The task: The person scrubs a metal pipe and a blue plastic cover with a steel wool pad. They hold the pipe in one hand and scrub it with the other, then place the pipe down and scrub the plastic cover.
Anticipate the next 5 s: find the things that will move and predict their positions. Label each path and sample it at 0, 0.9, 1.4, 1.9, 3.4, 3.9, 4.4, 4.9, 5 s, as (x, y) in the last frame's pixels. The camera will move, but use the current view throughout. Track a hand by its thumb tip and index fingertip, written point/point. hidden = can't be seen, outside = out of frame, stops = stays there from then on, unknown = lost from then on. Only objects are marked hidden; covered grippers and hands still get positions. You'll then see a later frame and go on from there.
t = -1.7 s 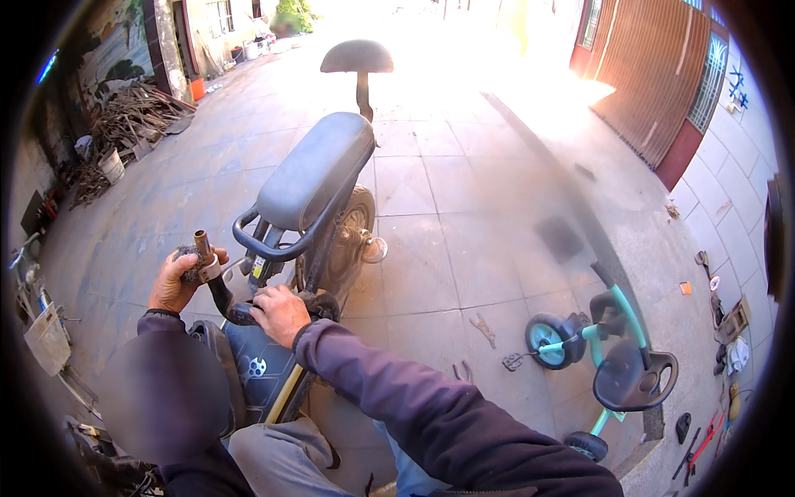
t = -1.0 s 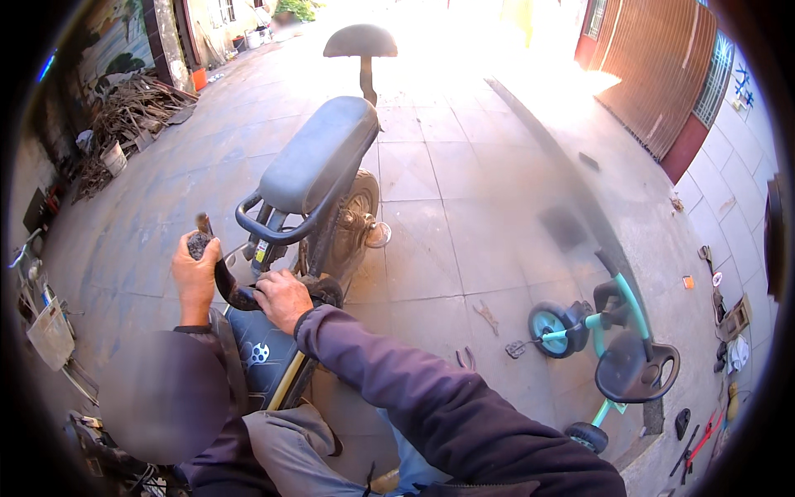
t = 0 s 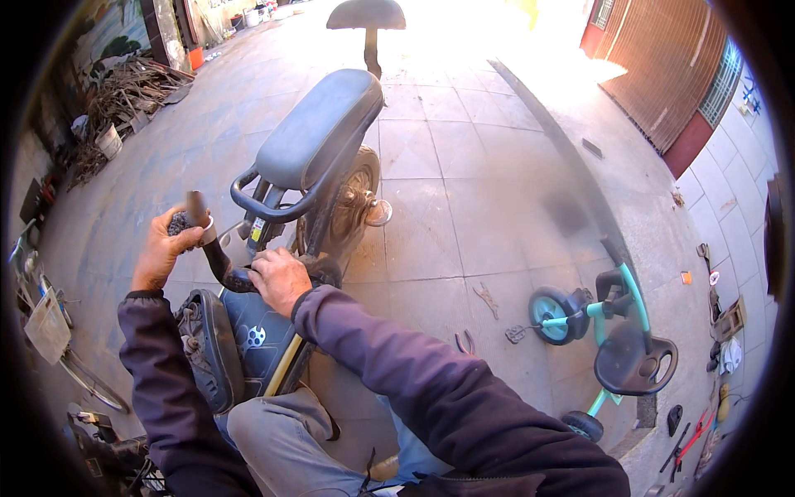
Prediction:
steel wool pad: (181, 225) (197, 225) (191, 223) (192, 224) (201, 222) (204, 225) (186, 220) (200, 226) (200, 224)

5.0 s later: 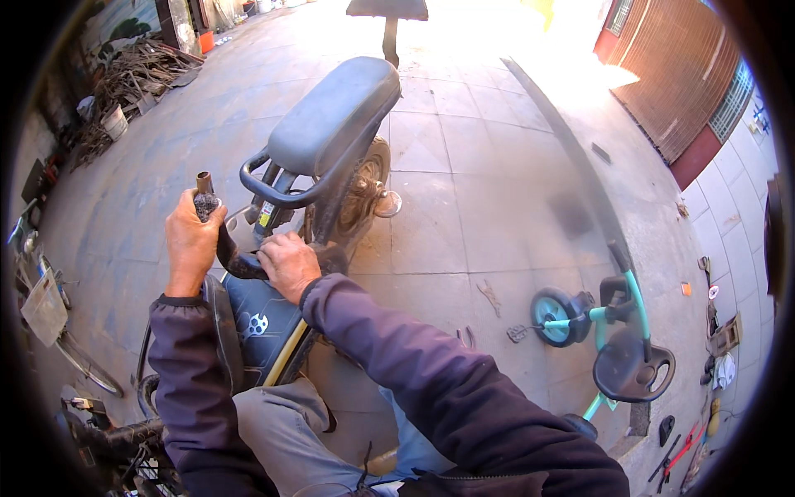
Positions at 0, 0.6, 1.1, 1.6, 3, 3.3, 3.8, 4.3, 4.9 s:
steel wool pad: (205, 205) (220, 262) (241, 254) (247, 235) (232, 205) (222, 201) (208, 203) (197, 205) (227, 92)
left hand: (221, 206)/(208, 197) (231, 245)/(223, 237) (207, 260)/(238, 232) (243, 255)/(230, 230) (235, 253)/(226, 244) stops
right hand: (262, 256)/(264, 253) (249, 238)/(252, 217) (240, 270)/(242, 222) (243, 254)/(256, 213) (252, 212)/(234, 183) (241, 217)/(225, 185) (201, 196)/(204, 193) (209, 202)/(208, 192) (218, 103)/(223, 92)

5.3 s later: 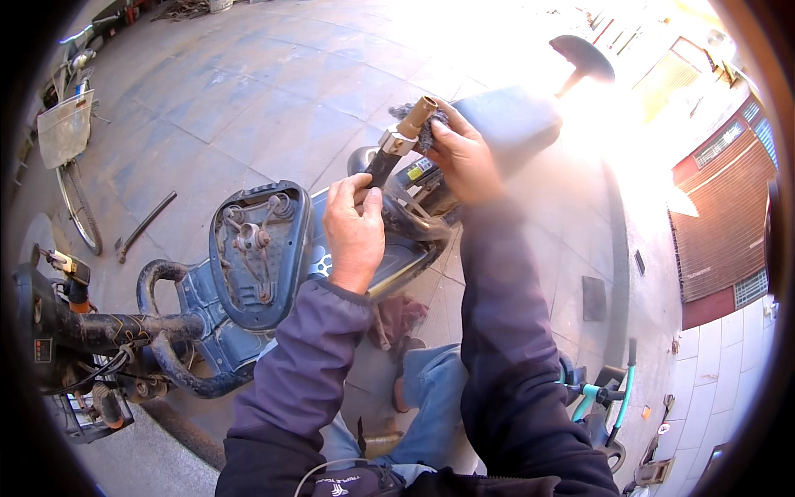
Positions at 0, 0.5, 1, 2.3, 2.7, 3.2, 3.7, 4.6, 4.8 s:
steel wool pad: (426, 129) (426, 131) (432, 144) (363, 129) hidden hidden hidden (366, 129) (375, 123)
right hand: (432, 119)/(424, 100) (429, 124)/(420, 104) (435, 148)/(436, 128) (378, 127)/(377, 123) (380, 117)/(383, 116) (383, 113)/(380, 108) (378, 116)/(376, 108) (380, 128)/(376, 120) (373, 136)/(372, 123)

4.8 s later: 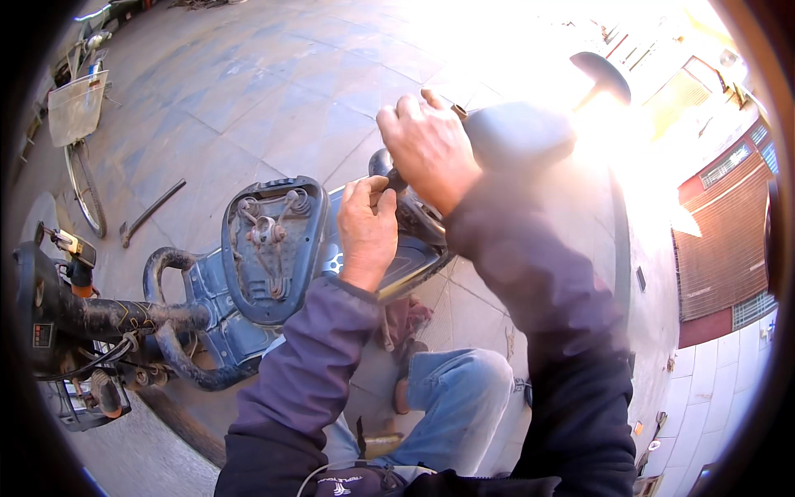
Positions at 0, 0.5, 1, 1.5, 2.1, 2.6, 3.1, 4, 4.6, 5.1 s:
steel wool pad: (405, 126) (421, 117) (435, 109) (453, 148) (455, 152) (447, 136) (467, 142) (457, 152) (453, 148) (463, 140)
right hand: (403, 138)/(403, 126) (404, 121)/(411, 110) (443, 90)/(429, 96) (475, 132)/(454, 130) (450, 159)/(463, 129) (466, 121)/(441, 108) (461, 133)/(460, 119) (445, 149)/(461, 128) (437, 156)/(467, 126) (475, 134)/(460, 122)

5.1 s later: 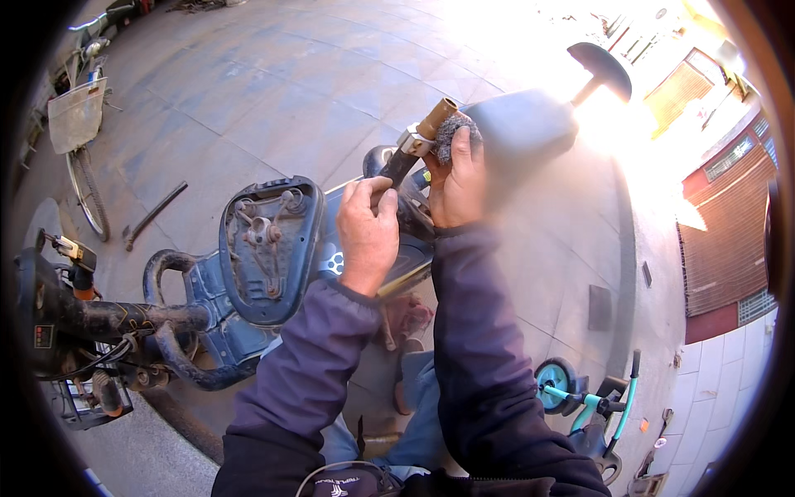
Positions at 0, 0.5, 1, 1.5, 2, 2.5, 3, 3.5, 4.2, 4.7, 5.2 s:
steel wool pad: (456, 135) (445, 136) (453, 143) (450, 141) (452, 135) (429, 112) (434, 108) (431, 105) (449, 155) (475, 116) (432, 136)
right hand: (467, 129)/(452, 117) (460, 116)/(437, 111) (460, 129)/(453, 123) (457, 129)/(443, 122) (455, 115)/(440, 113) (448, 107)/(429, 103) (459, 103)/(435, 97) (457, 103)/(432, 97) (455, 146)/(454, 130) (455, 118)/(486, 106) (434, 143)/(451, 116)

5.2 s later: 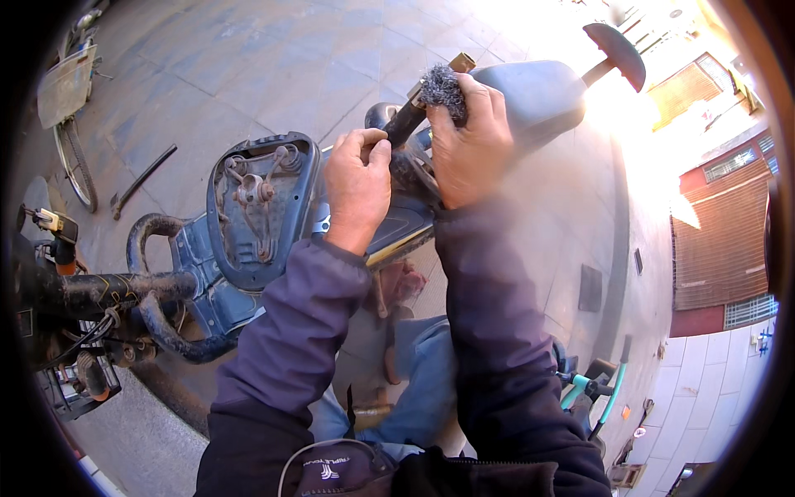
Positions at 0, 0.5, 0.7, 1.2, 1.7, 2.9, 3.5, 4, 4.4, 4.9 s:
steel wool pad: (443, 92) (450, 85) (455, 77) (451, 80) (455, 91) (361, 82) (411, 69) (404, 58) (398, 54) (408, 52)
left hand: (380, 143)/(380, 137) (382, 145)/(382, 139) (378, 143)/(378, 137) (382, 146)/(381, 141) (384, 133)/(377, 124) (381, 92)/(349, 47) (437, 91)/(395, 44) (439, 69)/(413, 41) (427, 33)/(411, 38) (435, 52)/(417, 40)
right hand: (445, 100)/(466, 72) (446, 100)/(464, 73) (445, 97)/(465, 68) (444, 95)/(465, 68) (443, 89)/(451, 80) (409, 166)/(368, 185) (362, 185)/(341, 192) (364, 194)/(343, 195) (357, 191)/(338, 196) (366, 199)/(349, 191)

